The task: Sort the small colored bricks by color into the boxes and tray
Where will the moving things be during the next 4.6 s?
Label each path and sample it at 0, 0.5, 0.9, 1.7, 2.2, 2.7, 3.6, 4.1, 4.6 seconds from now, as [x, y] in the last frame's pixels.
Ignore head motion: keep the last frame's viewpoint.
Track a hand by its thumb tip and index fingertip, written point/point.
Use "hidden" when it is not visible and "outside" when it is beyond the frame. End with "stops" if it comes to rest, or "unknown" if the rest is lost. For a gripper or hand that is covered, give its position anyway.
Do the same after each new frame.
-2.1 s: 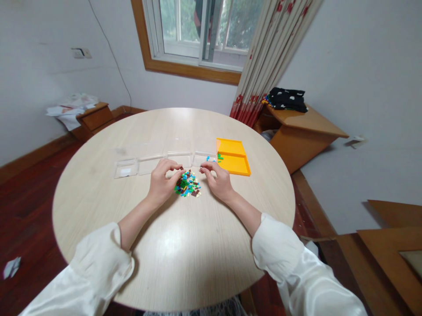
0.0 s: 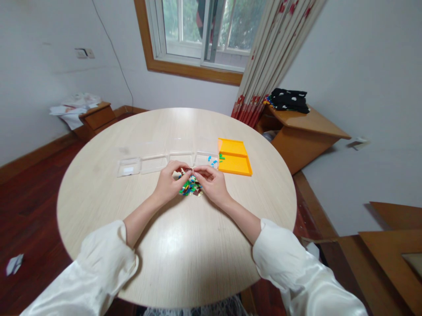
small dark brown brick: [192, 170] [175, 157] hidden hidden hidden hidden hidden hidden hidden
left hand: [189, 171]/[190, 171] [175, 159]/[175, 158] [177, 160]/[176, 154] [179, 174]/[185, 175] [179, 175]/[185, 177] [181, 173]/[185, 175] [193, 174]/[195, 175] [188, 170]/[190, 171] [183, 168]/[186, 166]
right hand: [193, 174]/[192, 172] [196, 173]/[191, 172] [199, 174]/[190, 171] [193, 181]/[186, 177] [193, 180]/[186, 177] [196, 175]/[193, 176] [196, 175]/[196, 175] [196, 175]/[196, 174] [196, 198]/[195, 194]

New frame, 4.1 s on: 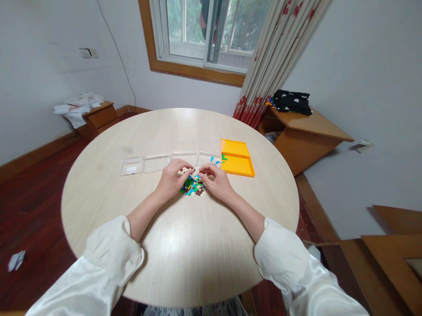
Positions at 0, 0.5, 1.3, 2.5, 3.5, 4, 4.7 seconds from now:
flat brown brick: [199, 193] [199, 192] [199, 180] [197, 175] [199, 175] [196, 175] [184, 161]
left hand: [192, 170]/[193, 171] [187, 168]/[189, 166] [192, 171]/[191, 172] [198, 177]/[198, 174] [199, 178]/[199, 178] [196, 177]/[196, 176] [179, 160]/[180, 156]
right hand: [200, 175]/[200, 174] [199, 198]/[198, 194] [199, 181]/[198, 184] [199, 177]/[197, 176] [199, 175]/[198, 175] [205, 170]/[201, 170] [204, 171]/[200, 171]

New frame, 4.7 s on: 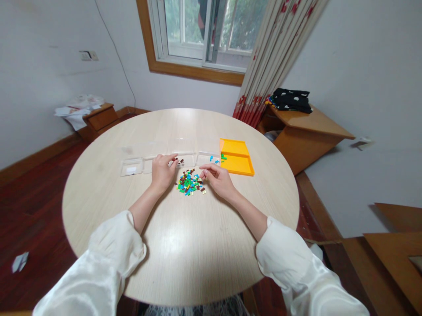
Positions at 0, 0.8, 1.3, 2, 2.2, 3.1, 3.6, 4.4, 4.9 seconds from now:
left hand: [178, 160]/[179, 156] [183, 170]/[190, 168] [184, 175]/[191, 174] [183, 175]/[189, 177] stops
right hand: [203, 171]/[199, 170] [200, 179]/[192, 174] [196, 180]/[191, 168] [194, 182]/[189, 174] [193, 182]/[188, 173] [194, 181]/[190, 175] [196, 178]/[192, 171] [197, 178]/[192, 174] [205, 175]/[200, 177]

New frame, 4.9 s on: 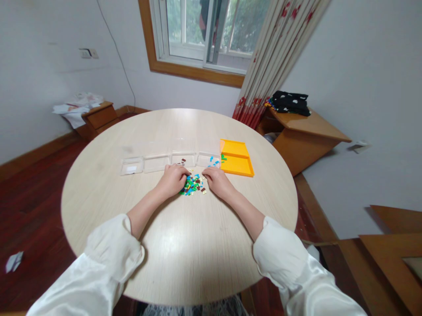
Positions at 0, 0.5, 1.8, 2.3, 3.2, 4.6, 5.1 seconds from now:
small brown brick: [202, 174] [202, 172] [198, 172] [198, 172] [197, 172] [183, 164] [183, 164]
left hand: [184, 175]/[190, 177] [187, 172]/[193, 174] [201, 173]/[200, 176] [201, 173]/[200, 177] [200, 174]/[200, 178] [176, 157]/[178, 158] [176, 157]/[178, 153]
right hand: [205, 175]/[200, 177] [205, 173]/[200, 174] [201, 173]/[201, 162] [201, 174]/[201, 158] [201, 175]/[200, 157] [200, 174]/[196, 168] [207, 176]/[198, 178]

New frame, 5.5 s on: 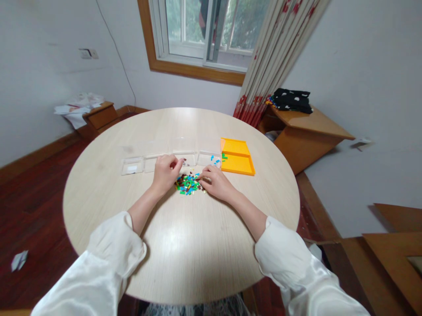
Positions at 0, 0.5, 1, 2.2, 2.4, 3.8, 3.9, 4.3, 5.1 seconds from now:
oblong brown brick: [198, 180] [200, 174] [199, 173] [194, 165] [192, 161] [178, 157] [178, 158] hidden hidden
left hand: [182, 160]/[178, 169] [194, 175]/[196, 174] [196, 175]/[196, 177] [193, 167]/[192, 169] [192, 164]/[190, 166] [176, 159]/[177, 162] [176, 160]/[177, 162] [187, 163]/[185, 166] [199, 173]/[200, 172]
right hand: [199, 181]/[197, 182] [201, 175]/[200, 178] [202, 172]/[199, 175] [202, 171]/[197, 173] [201, 173]/[199, 176] [200, 175]/[197, 174] [200, 175]/[197, 174] [201, 172]/[198, 173] [200, 171]/[194, 173]

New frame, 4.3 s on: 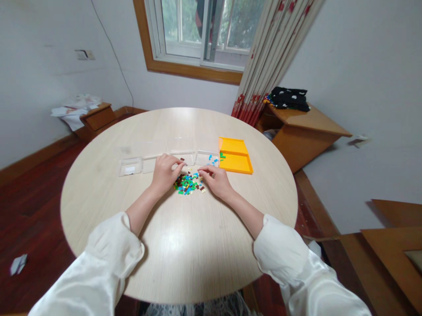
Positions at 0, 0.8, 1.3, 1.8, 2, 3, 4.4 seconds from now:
reddish-brown brick: [201, 187] [201, 187] [201, 187] [201, 186] [199, 186] [199, 179] hidden
left hand: [184, 164]/[183, 167] [197, 173]/[198, 172] [193, 169]/[195, 169] [187, 166]/[190, 165] [186, 166]/[189, 165] [187, 165]/[188, 164] [177, 159]/[178, 163]
right hand: [199, 172]/[195, 173] [198, 171]/[191, 173] [197, 181]/[187, 167] [210, 183]/[201, 186] [206, 188]/[198, 190] [201, 180]/[198, 181] [202, 177]/[196, 175]

